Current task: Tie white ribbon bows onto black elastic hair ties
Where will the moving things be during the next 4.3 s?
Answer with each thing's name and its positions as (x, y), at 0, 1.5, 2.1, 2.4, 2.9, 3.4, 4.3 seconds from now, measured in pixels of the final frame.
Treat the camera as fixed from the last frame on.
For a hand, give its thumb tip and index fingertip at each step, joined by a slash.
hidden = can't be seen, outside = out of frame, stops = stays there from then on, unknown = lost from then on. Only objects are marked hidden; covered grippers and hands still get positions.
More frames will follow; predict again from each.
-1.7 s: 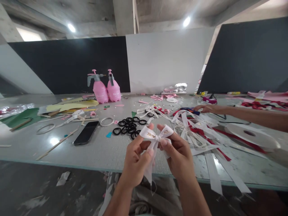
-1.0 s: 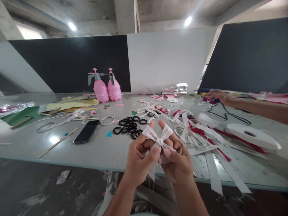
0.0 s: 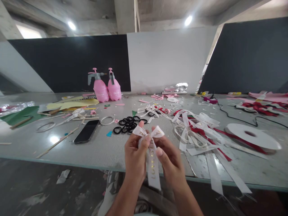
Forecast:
white ribbon bow with gold lettering: (150, 137) (152, 141) (155, 141) (153, 142) (150, 124) (153, 108) (153, 113)
left hand: (150, 137)/(143, 125) (145, 136)/(148, 136) (155, 144)/(154, 146) (150, 138)/(149, 146) (148, 125)/(148, 126) (153, 105)/(153, 108) (153, 113)/(151, 116)
right hand: (156, 148)/(151, 133) (157, 140)/(157, 148) (154, 144)/(154, 142) (162, 142)/(161, 136) (154, 126)/(154, 128) (156, 109)/(155, 109) (155, 113)/(157, 116)

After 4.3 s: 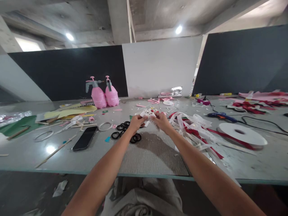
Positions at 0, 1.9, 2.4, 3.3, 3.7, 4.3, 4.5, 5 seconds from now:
blue hot glue gun: (221, 116) (217, 115) (226, 99) (160, 112) (159, 112) (159, 112) (159, 111) (161, 108)
left hand: (149, 117)/(147, 119) (150, 115)/(149, 119) (149, 116)/(150, 120) (144, 117)/(146, 121) stops
right hand: (151, 117)/(153, 119) (218, 117)/(233, 116) (221, 103)/(235, 102) (160, 116)/(166, 115) (161, 116)/(165, 116) (161, 115)/(165, 116) (161, 115)/(165, 115) (163, 113)/(168, 111)

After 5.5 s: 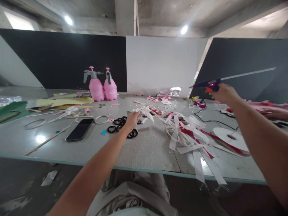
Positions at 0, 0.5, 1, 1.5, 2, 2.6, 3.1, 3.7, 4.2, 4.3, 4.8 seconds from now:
white ribbon bow with gold lettering: (142, 113) (142, 110) (130, 107) (131, 108) (138, 111) (140, 111) stops
blue hot glue gun: (210, 85) (197, 115) stops
left hand: (140, 112)/(142, 116) (139, 108)/(141, 112) (127, 104)/(131, 106) (129, 107)/(132, 109) (137, 110)/(138, 113) (142, 112)/(141, 114) (142, 113)/(141, 115) (142, 114)/(143, 114) (142, 114)/(142, 115) (142, 114)/(142, 114) (142, 113)/(140, 113)
right hand: (208, 92)/(214, 91) (200, 119)/(202, 119) (143, 118)/(143, 118) (147, 116)/(148, 116) (144, 113)/(145, 113) (143, 114)/(145, 115) (145, 114)/(146, 115) (144, 113)/(144, 114) stops

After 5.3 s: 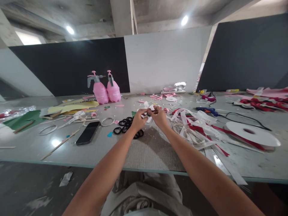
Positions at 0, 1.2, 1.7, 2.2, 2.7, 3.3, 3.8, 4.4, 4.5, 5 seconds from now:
black elastic hair tie: (148, 112) (157, 115) (157, 115) (157, 115) hidden hidden hidden hidden hidden hidden
thin white ribbon strip: hidden hidden hidden (179, 127) (170, 124) (153, 119) (154, 113) (154, 115) (154, 114) (151, 115)
left hand: (147, 118)/(150, 109) (137, 108)/(137, 107) (144, 111)/(142, 116) (147, 112)/(145, 120) (150, 114)/(152, 114) (149, 112)/(146, 119) (147, 111)/(142, 116) (153, 114)/(152, 120) (153, 115)/(151, 119) (152, 115)/(151, 117)
right hand: (148, 111)/(150, 110) (162, 109)/(162, 110) (167, 93)/(165, 93) (187, 123)/(179, 123) (169, 122)/(174, 124) (155, 114)/(157, 121) (161, 109)/(163, 114) (152, 116)/(150, 114) (154, 116)/(151, 111) (153, 115)/(155, 117)

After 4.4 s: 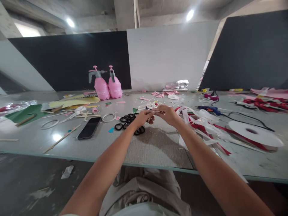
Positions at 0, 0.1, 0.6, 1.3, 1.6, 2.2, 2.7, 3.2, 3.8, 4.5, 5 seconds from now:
right hand: (155, 113)/(152, 111) (156, 113)/(153, 108) (155, 112)/(157, 115) (153, 114)/(158, 119) (153, 111)/(157, 120) (155, 109)/(157, 123) (156, 110)/(155, 113) (156, 114)/(156, 117) (157, 115)/(157, 118) (154, 111)/(154, 113) (155, 108)/(155, 111)

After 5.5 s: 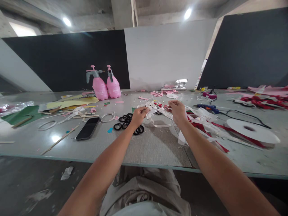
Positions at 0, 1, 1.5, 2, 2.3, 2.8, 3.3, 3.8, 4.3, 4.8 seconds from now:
thin white ribbon strip: (158, 125) (159, 125) (152, 112) (153, 113) (155, 110) (157, 103) (151, 117) (148, 115) (154, 106) (156, 109)
left hand: (150, 109)/(150, 111) (153, 112)/(153, 115) (152, 114)/(150, 108) (152, 111)/(150, 113) (149, 107)/(146, 114) (138, 100)/(135, 109) (153, 111)/(148, 117) (151, 108)/(146, 114) (143, 103)/(136, 110) (147, 105)/(149, 104)
right hand: (169, 102)/(171, 102) (170, 102)/(172, 93) (154, 110)/(155, 111) (158, 114)/(157, 116) (163, 106)/(165, 114) (179, 93)/(183, 103) (152, 110)/(152, 119) (151, 115)/(150, 121) (172, 98)/(173, 104) (164, 105)/(166, 110)

